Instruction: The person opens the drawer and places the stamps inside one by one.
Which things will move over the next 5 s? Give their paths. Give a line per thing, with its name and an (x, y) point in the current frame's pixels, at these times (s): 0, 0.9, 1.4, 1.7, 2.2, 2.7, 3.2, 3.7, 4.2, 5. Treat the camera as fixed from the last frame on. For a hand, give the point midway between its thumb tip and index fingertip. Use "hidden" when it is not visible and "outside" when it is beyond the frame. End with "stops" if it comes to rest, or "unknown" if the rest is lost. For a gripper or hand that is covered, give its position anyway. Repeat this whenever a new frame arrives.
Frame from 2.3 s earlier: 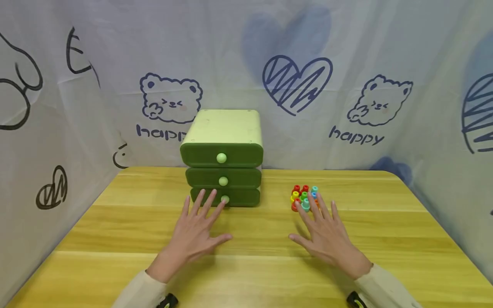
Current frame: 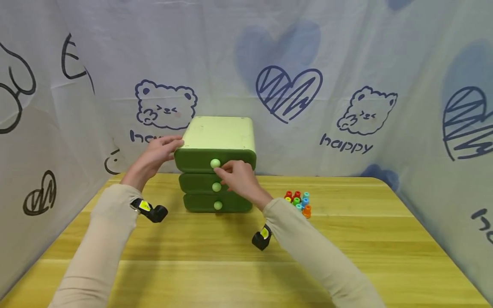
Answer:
dark green drawer with round knob: (215, 160) (215, 160) (214, 162) (213, 166) (213, 172) (211, 178) (211, 184) (210, 190) (210, 194) (211, 197)
right hand: (216, 170) (211, 169) (212, 173) (213, 177) (212, 183) (210, 190) (211, 198) (209, 205) (210, 211) (266, 178)

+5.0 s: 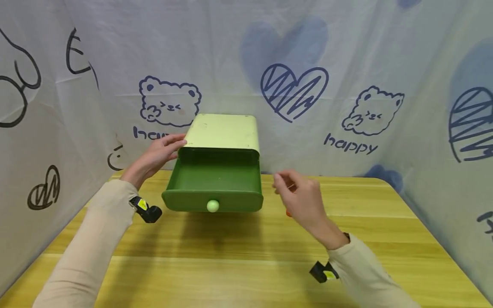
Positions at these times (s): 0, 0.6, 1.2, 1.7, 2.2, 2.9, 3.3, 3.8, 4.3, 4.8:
orange stamp: (309, 212) (309, 212) (309, 212) (310, 214) (310, 213) (311, 209) (308, 203) (299, 191) (288, 184) (280, 170)
right hand: (270, 177) (302, 187) (306, 200) (303, 205) (304, 208) (306, 204) (302, 197) (293, 187) (281, 180) (274, 168)

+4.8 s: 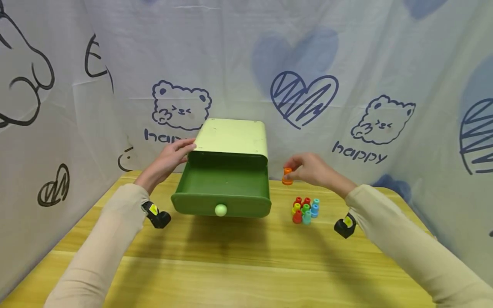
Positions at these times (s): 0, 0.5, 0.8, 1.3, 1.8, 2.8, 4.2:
orange stamp: (287, 176) (278, 168) (269, 163) (260, 169) (241, 181) (231, 187) (231, 187)
right hand: (281, 174) (274, 167) (265, 162) (254, 168) (238, 180) (229, 184) (291, 168)

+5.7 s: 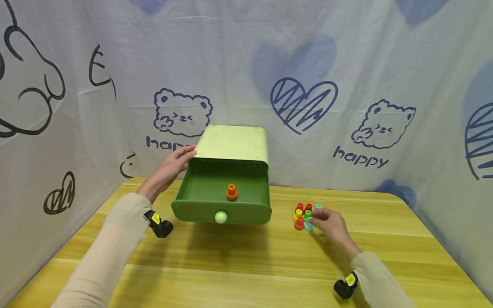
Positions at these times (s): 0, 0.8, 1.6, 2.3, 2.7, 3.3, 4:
light turquoise stamp: (309, 226) (308, 225) (311, 221) (309, 211) (304, 201) (295, 193) (286, 174)
right hand: (306, 214) (304, 218) (307, 215) (304, 203) (299, 195) (291, 189) (283, 173)

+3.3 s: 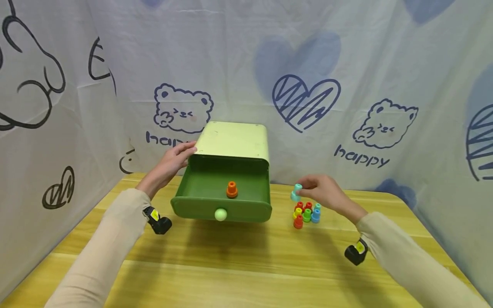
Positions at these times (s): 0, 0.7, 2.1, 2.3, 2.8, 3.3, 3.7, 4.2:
light turquoise stamp: (297, 192) (287, 173) (258, 166) (255, 169) (248, 182) (245, 189) stops
right hand: (291, 187) (284, 172) (256, 166) (253, 168) (245, 181) (242, 185) stops

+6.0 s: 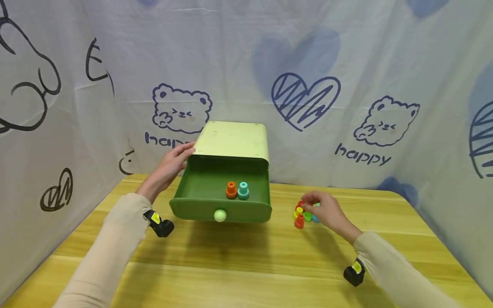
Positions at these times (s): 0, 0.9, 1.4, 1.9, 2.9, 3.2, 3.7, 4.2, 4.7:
red stamp: (299, 222) (299, 222) (299, 222) (300, 223) (295, 217) (295, 216) (297, 209) (297, 197) (291, 194)
right hand: (298, 201) (296, 215) (295, 216) (296, 216) (293, 210) (292, 208) (293, 203) (292, 192) (288, 190)

